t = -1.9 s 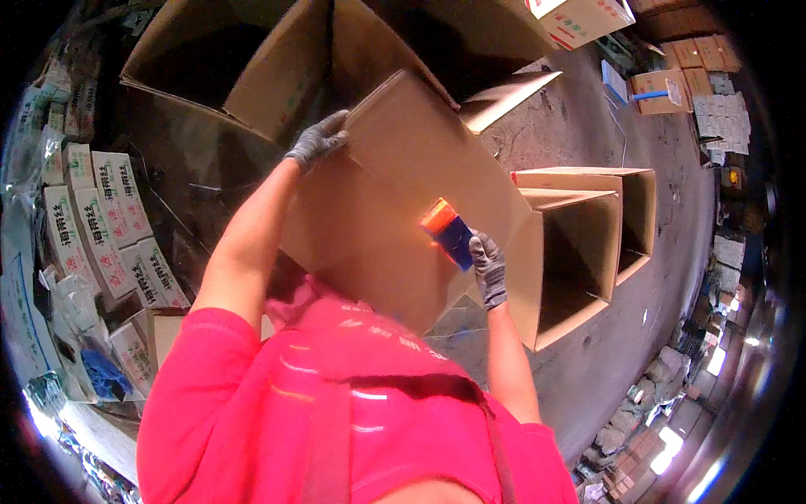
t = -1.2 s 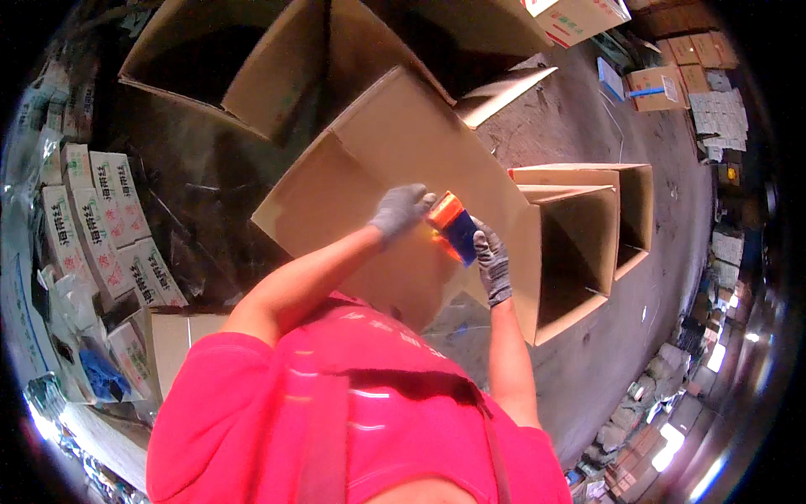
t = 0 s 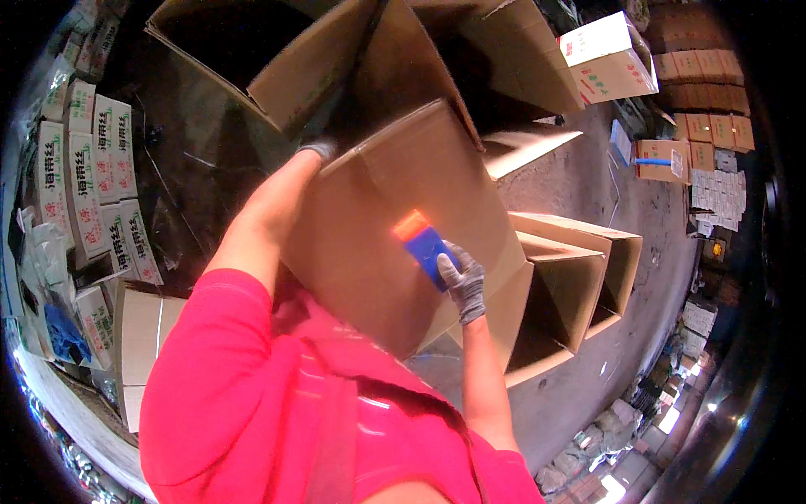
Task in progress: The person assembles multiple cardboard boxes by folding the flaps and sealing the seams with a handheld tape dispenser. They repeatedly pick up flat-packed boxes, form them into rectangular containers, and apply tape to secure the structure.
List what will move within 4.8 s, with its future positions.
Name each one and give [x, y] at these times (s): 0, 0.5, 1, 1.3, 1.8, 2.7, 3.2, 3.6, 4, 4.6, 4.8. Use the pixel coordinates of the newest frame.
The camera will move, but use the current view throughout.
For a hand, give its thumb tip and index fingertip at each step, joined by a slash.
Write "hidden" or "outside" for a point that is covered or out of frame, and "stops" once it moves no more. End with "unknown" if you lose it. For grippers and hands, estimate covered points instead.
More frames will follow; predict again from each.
brown cardboard box with red and green print: [397, 227] [397, 227] [397, 227] [397, 227] [397, 227] [397, 227] [397, 227] [397, 227] [411, 224] [393, 237] [407, 259]
blue and orange tape dispenser: [424, 247] [422, 246] [493, 370] [462, 332] [435, 318] [437, 305] [403, 314] [457, 307] hidden hidden hidden
left hand: [342, 149]/[338, 146] [382, 133]/[366, 133] [371, 127]/[356, 121] [377, 137]/[377, 110] [459, 309]/[475, 293] [459, 307]/[478, 288] [456, 308]/[474, 293] [452, 292]/[478, 274] [377, 150]/[382, 111] [369, 146]/[370, 136] [393, 190]/[400, 177]
right hand: [440, 257]/[443, 245] [440, 257]/[440, 241] [500, 372]/[504, 366] [469, 337]/[475, 333] [449, 307]/[456, 300] [447, 290]/[448, 289] [409, 292]/[412, 286] [442, 297]/[445, 296] [445, 292]/[440, 297] [434, 316]/[432, 317] [433, 341]/[433, 343]

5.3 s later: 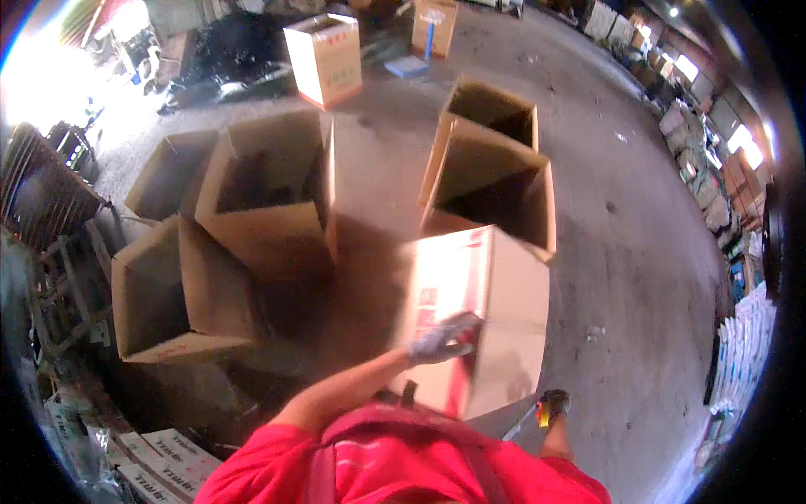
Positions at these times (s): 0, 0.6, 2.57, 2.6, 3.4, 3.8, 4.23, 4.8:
brown cardboard box with red and green print: [472, 321] [515, 335] [523, 356] [520, 358] [338, 302] hidden hidden hidden
blue and orange tape dispenser: [544, 411] [523, 498] [627, 329] [618, 310] [211, 428] [197, 438] [152, 465] [154, 497]
left hand: [469, 346]/[475, 329] [408, 349]/[398, 338] [445, 396]/[444, 393] [443, 386]/[443, 381] [232, 424]/[232, 420] [217, 434]/[219, 438] [172, 465]/[172, 474] [170, 496]/outside
right hand: [542, 405]/[547, 404] [541, 483]/[534, 484] [579, 300]/[591, 285] [567, 295]/[579, 277] [273, 384]/[267, 373] [323, 350]/[318, 346] [279, 339]/[276, 335] [180, 347]/[189, 347]

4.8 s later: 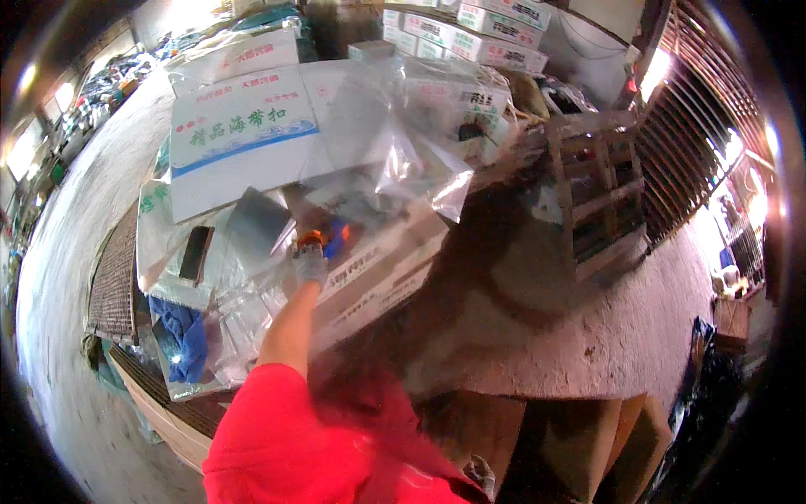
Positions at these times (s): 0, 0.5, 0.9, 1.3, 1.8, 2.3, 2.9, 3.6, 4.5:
large clear plastic bag: [403, 149] [403, 149] [404, 143] [393, 145] [415, 119] [523, 179] [563, 425] [561, 384] [603, 344]
left hand: [325, 260]/[315, 243] [342, 242]/[331, 217] [335, 211]/[329, 188] [332, 185]/[324, 171] [416, 109]/[419, 100] [528, 258]/[548, 260] [515, 283]/[529, 291] [439, 284]/[439, 282] [513, 243]/[511, 242]
right hand: [481, 463]/[478, 455] [499, 373]/[498, 366] [516, 311]/[514, 306] [514, 263]/[513, 260] [507, 240]/[507, 238] [615, 302]/[621, 300] [550, 502]/outside [518, 419]/[515, 421] [591, 374]/[590, 377]

